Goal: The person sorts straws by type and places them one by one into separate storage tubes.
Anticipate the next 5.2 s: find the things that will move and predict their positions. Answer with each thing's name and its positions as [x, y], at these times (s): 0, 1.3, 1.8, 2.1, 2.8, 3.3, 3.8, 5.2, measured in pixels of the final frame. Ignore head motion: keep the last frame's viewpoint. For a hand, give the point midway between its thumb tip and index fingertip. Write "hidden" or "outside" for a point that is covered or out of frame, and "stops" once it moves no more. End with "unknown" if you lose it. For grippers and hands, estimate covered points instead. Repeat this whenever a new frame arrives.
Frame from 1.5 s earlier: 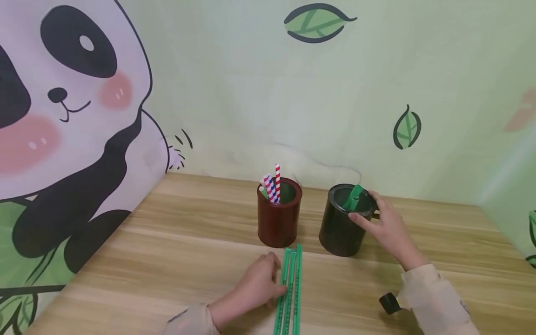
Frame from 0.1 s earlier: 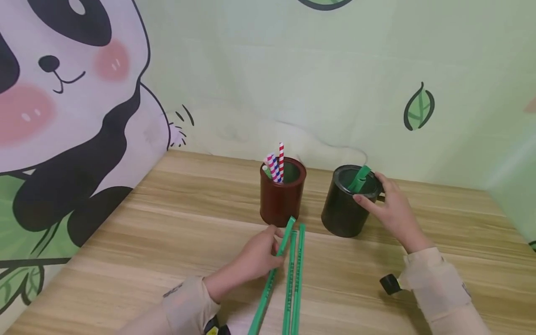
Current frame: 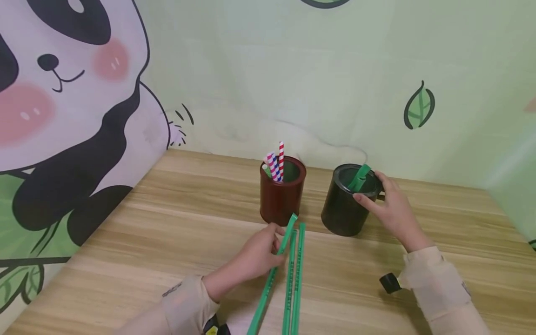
green paper-wrapped straw: [274, 273] [299, 225] [316, 184] [322, 154] [344, 152] [357, 165] [362, 172] hidden
left hand: [280, 239] [301, 201] [313, 169] [316, 145] [338, 149] [348, 165] [352, 174] [347, 162]

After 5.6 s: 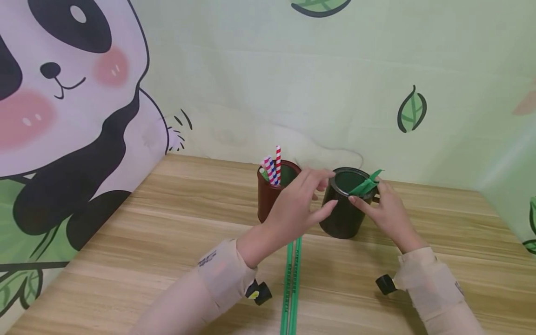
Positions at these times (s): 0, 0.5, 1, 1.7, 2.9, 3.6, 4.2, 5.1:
green paper-wrapped straw: [287, 286] [287, 286] [287, 286] [289, 284] [278, 284] [282, 266] [293, 242] [317, 172]
left hand: [326, 187] [306, 212] [292, 234] [287, 251] [281, 252] [285, 234] [295, 212] [312, 158]

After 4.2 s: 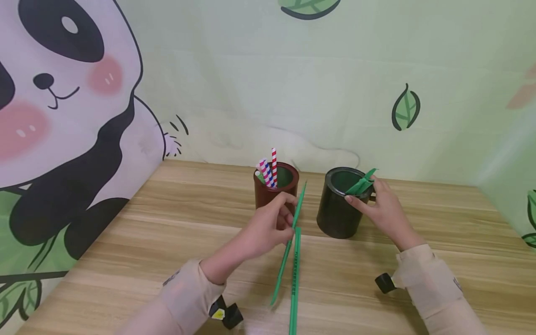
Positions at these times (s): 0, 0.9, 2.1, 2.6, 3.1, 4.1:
green paper-wrapped straw: [289, 244] [311, 174] [345, 155] [349, 168] [354, 177] [354, 182]
left hand: [291, 214] [306, 159] [338, 147] [340, 166] [340, 179] [329, 174]

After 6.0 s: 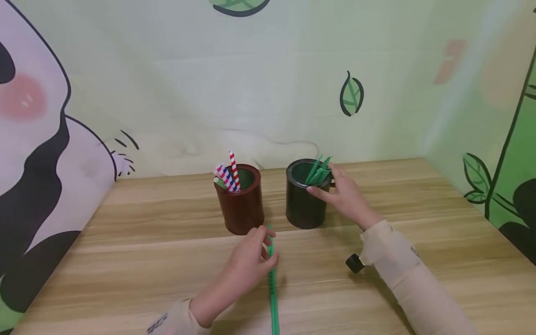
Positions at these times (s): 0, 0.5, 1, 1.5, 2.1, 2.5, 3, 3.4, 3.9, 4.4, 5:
green paper-wrapped straw: [273, 282] [273, 282] [273, 282] [272, 282] [269, 282] [270, 281] [270, 267] [273, 240] [271, 191] [273, 149] [287, 137]
left hand: [273, 239] [268, 250] [270, 254] [268, 255] [266, 255] [269, 252] [269, 238] [271, 214] [267, 180] [268, 146] [280, 133]

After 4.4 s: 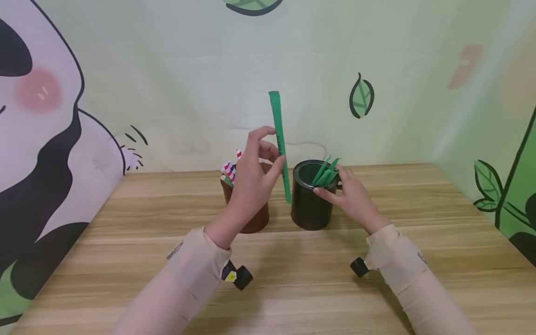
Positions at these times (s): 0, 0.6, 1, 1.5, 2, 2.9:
green paper-wrapped straw: [281, 150] [296, 138] [303, 149] [312, 160] [318, 170] hidden
left hand: [276, 147] [288, 133] [296, 141] [304, 158] [307, 176] [299, 174]

